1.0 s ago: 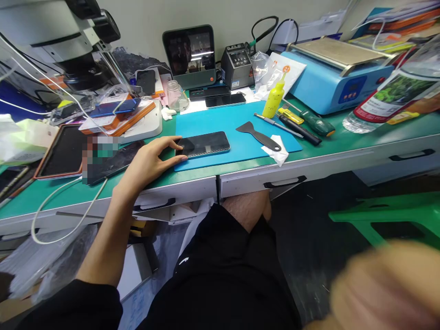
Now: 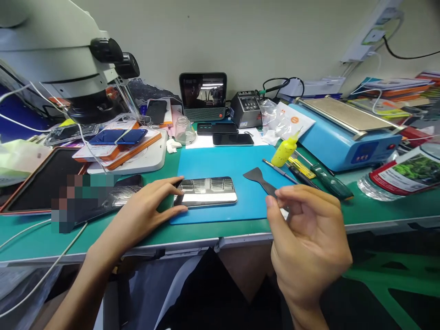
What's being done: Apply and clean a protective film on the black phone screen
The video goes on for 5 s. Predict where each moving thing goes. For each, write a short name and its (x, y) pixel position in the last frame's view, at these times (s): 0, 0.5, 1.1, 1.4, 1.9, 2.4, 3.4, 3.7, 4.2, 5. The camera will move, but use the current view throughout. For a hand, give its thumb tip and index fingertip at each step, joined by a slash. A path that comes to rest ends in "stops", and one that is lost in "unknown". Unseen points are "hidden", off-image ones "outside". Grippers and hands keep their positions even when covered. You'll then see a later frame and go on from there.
left hand: (186, 210)/(179, 200) (187, 207)/(184, 173) (186, 208)/(183, 185) (186, 208)/(182, 187) (185, 209)/(181, 189) (185, 210)/(181, 189) (204, 198)/(189, 189) (203, 198)/(189, 184) (200, 195)/(189, 189) (193, 193)/(192, 187)
right hand: (266, 197)/(280, 190) (235, 178)/(225, 169) (217, 203)/(209, 190) (236, 204)/(229, 189) (205, 221)/(206, 195) (234, 214)/(243, 189) (237, 194)/(226, 188) (220, 197)/(223, 190) (235, 189)/(223, 182) (233, 189)/(225, 183)

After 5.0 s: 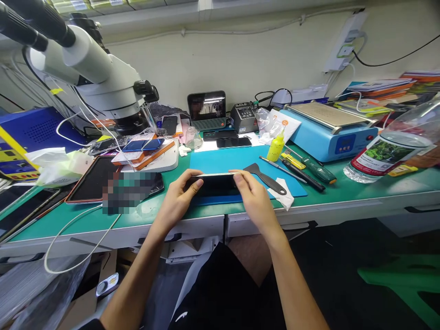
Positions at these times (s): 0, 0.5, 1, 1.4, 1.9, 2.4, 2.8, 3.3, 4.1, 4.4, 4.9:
left hand: (203, 180)/(202, 178) (202, 180)/(202, 178) (201, 181)/(201, 180) (199, 182)/(200, 177) (199, 182)/(201, 179) (202, 180)/(199, 179) (201, 180)/(193, 169) (208, 186)/(201, 172) (200, 192)/(203, 180) (195, 195)/(199, 182) (194, 199)/(199, 185)
right hand: (232, 174)/(227, 174) (219, 174)/(221, 176) (204, 178)/(222, 173) (215, 174)/(222, 174) (225, 171)/(222, 174) (220, 171)/(221, 173) (231, 166)/(224, 166) (226, 170)/(227, 165) stops

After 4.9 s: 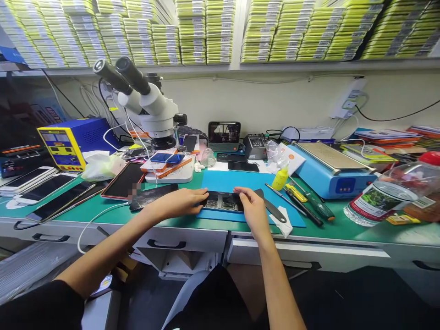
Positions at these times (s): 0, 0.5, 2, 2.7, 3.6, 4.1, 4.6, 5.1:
left hand: (203, 212)/(208, 200) (199, 206)/(210, 198) (208, 203)/(217, 195) (202, 204)/(213, 197) stops
right hand: (235, 189)/(236, 185) (238, 189)/(235, 188) (232, 209)/(231, 191) stops

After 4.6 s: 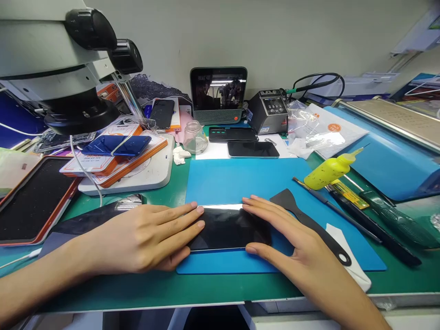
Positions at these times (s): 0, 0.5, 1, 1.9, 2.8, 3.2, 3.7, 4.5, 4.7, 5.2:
clear black-edged screen protector: (228, 227) (227, 227) (228, 228) (227, 227) (228, 227) (232, 224) (230, 224) (227, 216) (227, 212) (227, 208)
left hand: (188, 241)/(203, 224) (185, 239)/(203, 224) (183, 237)/(202, 224) (184, 238)/(202, 225) (184, 237)/(202, 224) (188, 237)/(205, 221) (186, 235)/(206, 221) (180, 224)/(201, 217) (180, 220)/(203, 214) (186, 214)/(202, 211)
right hand: (246, 237)/(239, 205) (246, 237)/(240, 205) (246, 237)/(240, 206) (244, 238)/(240, 205) (245, 237)/(240, 204) (248, 238)/(245, 202) (248, 236)/(243, 203) (258, 219)/(244, 200) (272, 209)/(250, 196) (278, 209)/(253, 195)

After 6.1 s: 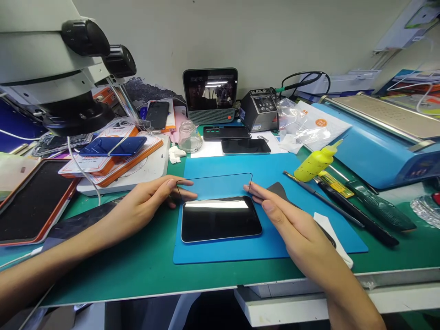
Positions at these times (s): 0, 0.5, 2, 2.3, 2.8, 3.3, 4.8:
clear black-edged screen protector: (215, 188) (221, 197) (220, 216) stops
left hand: (180, 181)/(193, 185) (184, 201)/(195, 200) (186, 244)/(203, 186) (184, 239)/(201, 180) (185, 243)/(199, 178) (184, 223)/(200, 179) (185, 222)/(200, 187)
right hand: (261, 200)/(248, 183) (261, 200)/(246, 185) (242, 224)/(242, 190) (241, 221)/(243, 189) (239, 222)/(241, 189) (239, 222)/(242, 189) (239, 226)/(238, 193)

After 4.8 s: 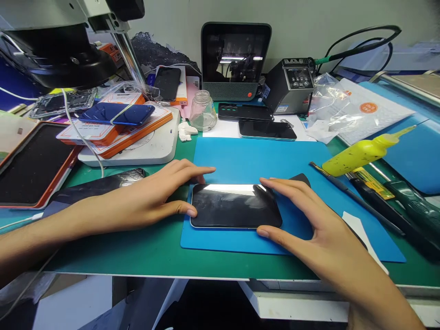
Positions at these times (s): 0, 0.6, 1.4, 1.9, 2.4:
left hand: (196, 207)/(217, 170) (198, 207)/(217, 173) (205, 213)/(219, 178) (212, 231)/(220, 176) (211, 233)/(219, 180)

